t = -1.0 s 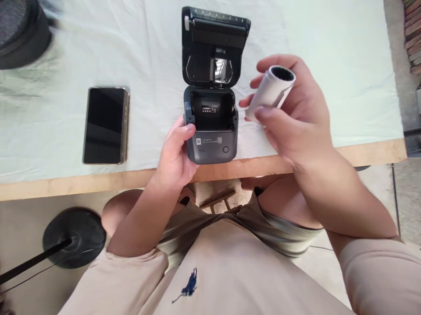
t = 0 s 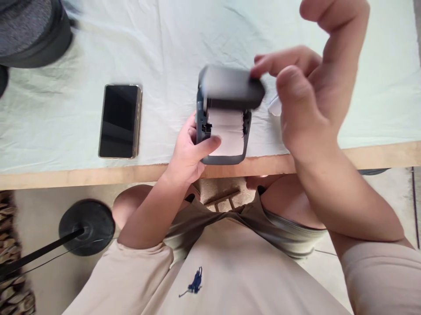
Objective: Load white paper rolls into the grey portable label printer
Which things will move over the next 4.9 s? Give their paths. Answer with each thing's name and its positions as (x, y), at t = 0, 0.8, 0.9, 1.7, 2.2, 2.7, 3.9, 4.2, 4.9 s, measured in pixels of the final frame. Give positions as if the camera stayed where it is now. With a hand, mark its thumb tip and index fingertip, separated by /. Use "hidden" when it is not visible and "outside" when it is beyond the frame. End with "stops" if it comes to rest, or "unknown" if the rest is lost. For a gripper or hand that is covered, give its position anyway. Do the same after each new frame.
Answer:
grey portable label printer: (223, 124) (223, 124) (224, 125) (228, 126) (216, 118) (217, 116) (219, 117) (221, 124) (224, 123)
white paper roll with wide black core: (225, 121) hidden hidden (229, 122) (269, 101) (280, 118) (266, 127) stops
white paper roll with narrow core: (275, 105) (275, 105) (275, 105) (275, 105) (275, 105) (275, 105) (329, 55) (231, 106) (227, 123)
left hand: (226, 138)/(215, 118) (205, 110)/(211, 116) (200, 111)/(205, 121) (221, 125)/(221, 118) (196, 110)/(209, 121) (192, 108)/(206, 118) (202, 108)/(210, 114) (207, 115)/(215, 111) (225, 135)/(216, 121)
right hand: (271, 71)/(275, 27) (231, 132)/(219, 102) (233, 142)/(218, 102) (231, 132)/(229, 115) (259, 120)/(263, 102) (263, 132)/(275, 109) (250, 103)/(252, 57) (243, 112)/(223, 96) unknown

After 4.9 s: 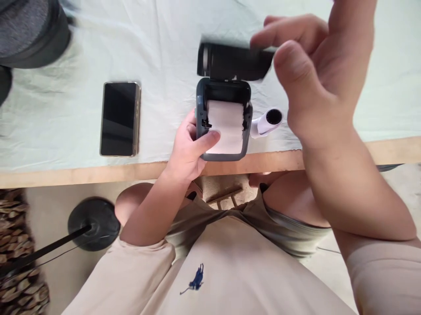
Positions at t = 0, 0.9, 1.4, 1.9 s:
white paper roll with narrow core: (225, 117) (229, 114) (231, 113) (234, 116)
left hand: (224, 131)/(216, 117) (198, 110)/(200, 115) (200, 114)/(211, 110) (215, 124)/(213, 112)

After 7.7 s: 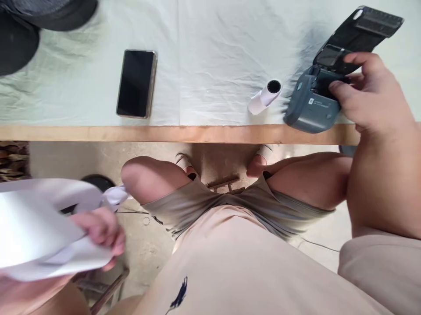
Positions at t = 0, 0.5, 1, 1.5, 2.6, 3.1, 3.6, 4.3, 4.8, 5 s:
white paper roll with narrow core: hidden hidden (155, 218) (266, 220) (231, 174) (230, 166) (247, 159) (237, 133) (230, 125) (232, 125)

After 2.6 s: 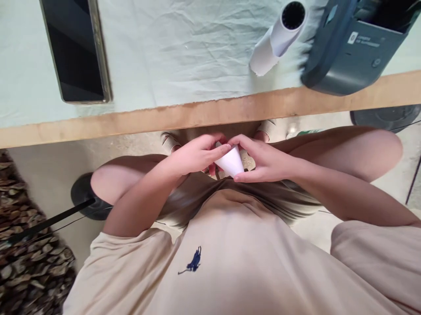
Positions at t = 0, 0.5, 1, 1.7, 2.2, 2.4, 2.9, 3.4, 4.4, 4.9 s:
white paper roll with narrow core: (230, 161) (229, 151) (251, 143) (235, 107) (224, 94) (227, 94) (220, 110) (237, 114) (243, 120) (243, 120)
left hand: (237, 151)/(229, 156) (225, 143)/(228, 150) (248, 145)/(241, 136) (237, 107)/(215, 89) (263, 114)/(219, 66) (257, 112)/(205, 59) (261, 125)/(208, 88) (247, 179)/(205, 72) (241, 147)/(253, 105) (246, 138)/(247, 109)
right hand: (231, 177)/(225, 151) (235, 153)/(226, 154) (251, 144)/(243, 145) (235, 127)/(241, 111) (229, 114)/(234, 107) (238, 115)/(247, 119) (239, 142)/(224, 144) (233, 132)/(228, 128) (239, 135)/(235, 115) (244, 134)/(236, 109)

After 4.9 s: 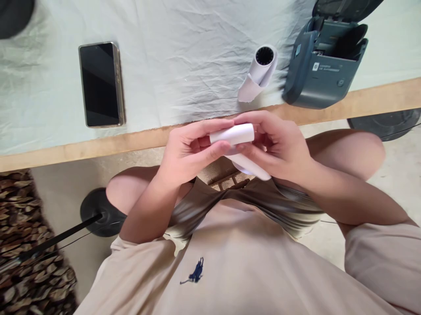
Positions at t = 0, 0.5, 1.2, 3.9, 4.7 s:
white paper roll with narrow core: (232, 136) (174, 100) (238, 134) (141, 99) (234, 131)
left hand: (233, 150)/(235, 127) (189, 112)/(174, 94) (251, 148)/(234, 109) (142, 133)/(112, 89) (234, 147)/(226, 100)
right hand: (235, 147)/(227, 127) (238, 195)/(230, 187) (234, 144)/(235, 134) (233, 187)/(235, 185) (238, 136)/(221, 98)

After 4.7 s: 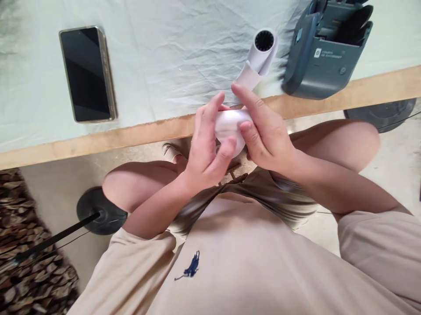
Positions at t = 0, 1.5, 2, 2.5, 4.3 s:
white paper roll with narrow core: (233, 123) (231, 118) (238, 116) (261, 95) (235, 124)
left hand: (233, 139)/(224, 90) (224, 140)/(226, 105) (238, 135)/(236, 108) (239, 158)/(240, 120) (238, 134)/(235, 112)
right hand: (237, 128)/(218, 87) (241, 133)/(232, 116) (244, 130)/(236, 106) (256, 113)/(263, 108) (243, 133)/(228, 121)

